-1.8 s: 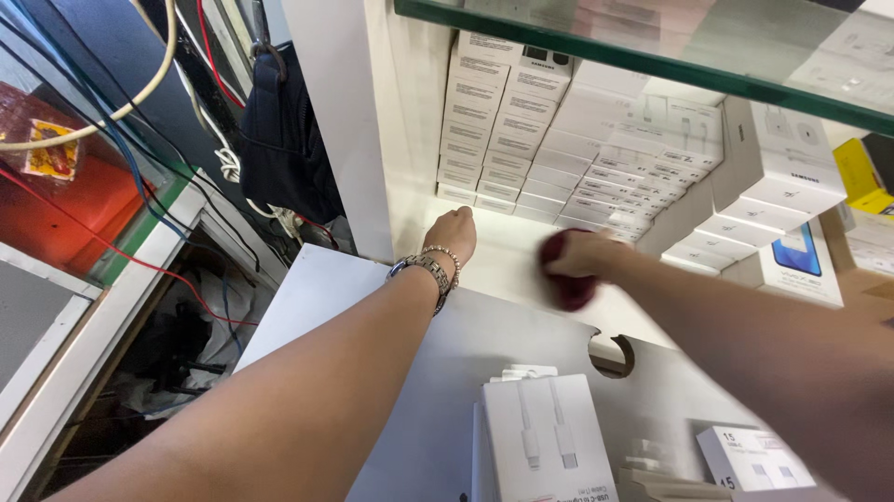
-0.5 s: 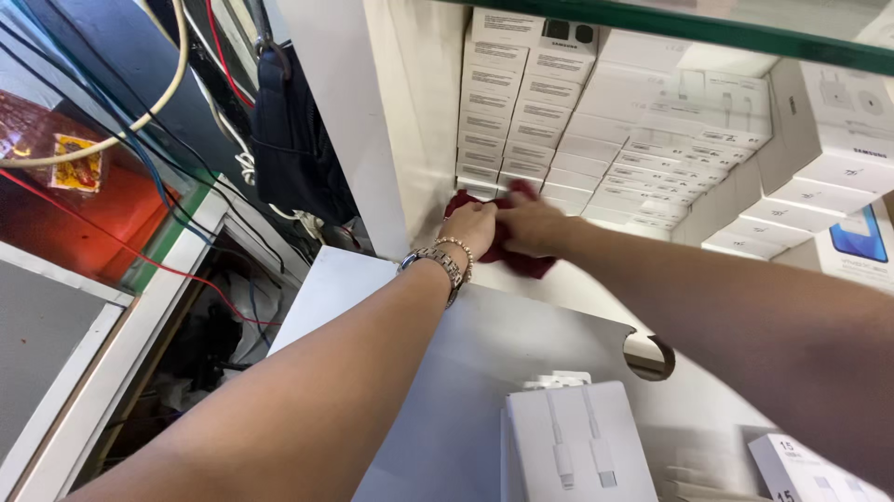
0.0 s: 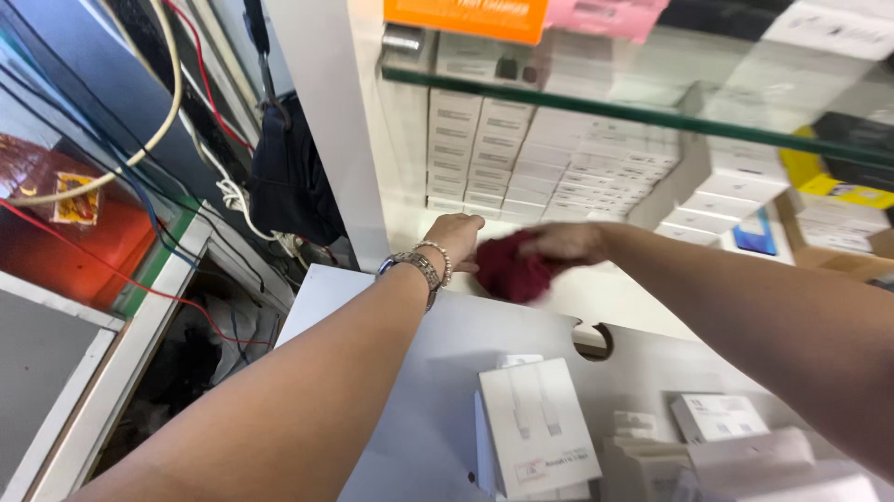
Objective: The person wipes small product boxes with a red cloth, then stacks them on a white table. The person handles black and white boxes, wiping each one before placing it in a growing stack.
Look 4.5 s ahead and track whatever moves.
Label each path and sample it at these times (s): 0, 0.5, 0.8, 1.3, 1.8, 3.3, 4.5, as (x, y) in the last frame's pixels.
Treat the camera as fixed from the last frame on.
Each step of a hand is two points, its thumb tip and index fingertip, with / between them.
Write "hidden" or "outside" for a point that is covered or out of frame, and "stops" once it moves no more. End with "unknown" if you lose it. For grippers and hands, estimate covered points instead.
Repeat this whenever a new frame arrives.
red cloth: (511, 266) (481, 264) (624, 284) outside outside outside outside
white box with orange stripe: (775, 481) (775, 481) (775, 481) (775, 481) hidden (631, 423) (439, 424)
left hand: (484, 220)/(482, 228) (499, 219)/(491, 219) (559, 142)/(572, 173) outside/(689, 485) (827, 417)/(841, 414) outside/(603, 368) unknown
right hand: (518, 258)/(504, 255) (510, 251)/(514, 189) (615, 290)/(578, 208) outside outside outside/(858, 456) outside/(546, 411)

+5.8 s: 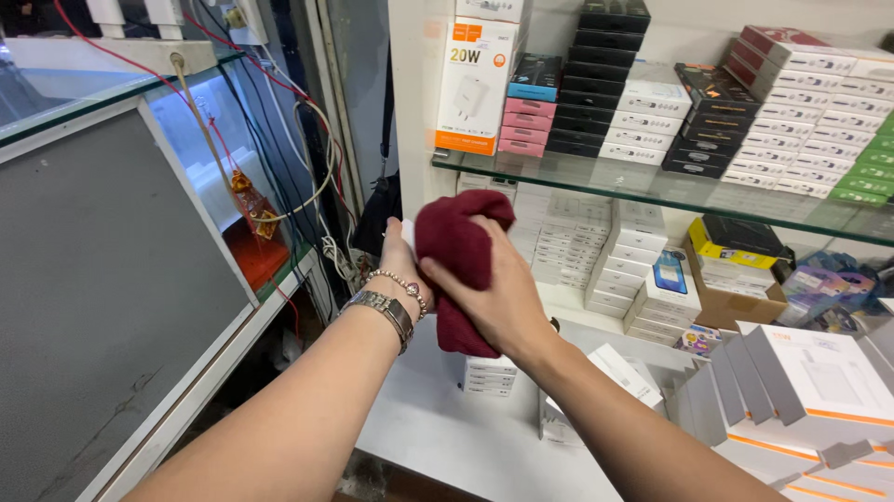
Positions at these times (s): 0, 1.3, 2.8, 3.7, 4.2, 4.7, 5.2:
red cloth: (461, 258) (505, 265) (430, 365) stops
white box with orange stripe: (409, 234) (448, 290) (502, 257) (491, 278) (482, 284) (476, 277) (476, 277)
left hand: (389, 211)/(442, 230) (485, 281)/(476, 237) (467, 243)/(469, 250) (480, 301)/(472, 295) (481, 308)/(472, 298) (482, 302)/(474, 290) (514, 254)/(516, 260)
right hand: (435, 268)/(459, 226) (481, 236)/(484, 254) (532, 255)/(528, 267) (500, 279)/(502, 285) (494, 287)/(499, 294) (496, 280)/(498, 286) (533, 244)/(527, 249)

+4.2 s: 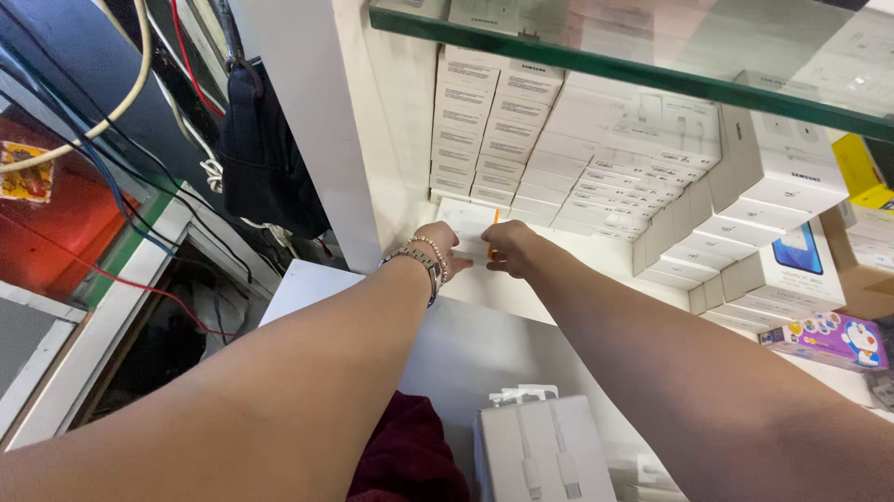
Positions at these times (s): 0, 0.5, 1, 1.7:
left hand: (467, 269)/(452, 250) (470, 268)/(456, 246) (548, 226)/(545, 228) (882, 483)/(861, 467)
right hand: (486, 234)/(493, 241) (493, 236)/(494, 238) (601, 218)/(576, 215) outside

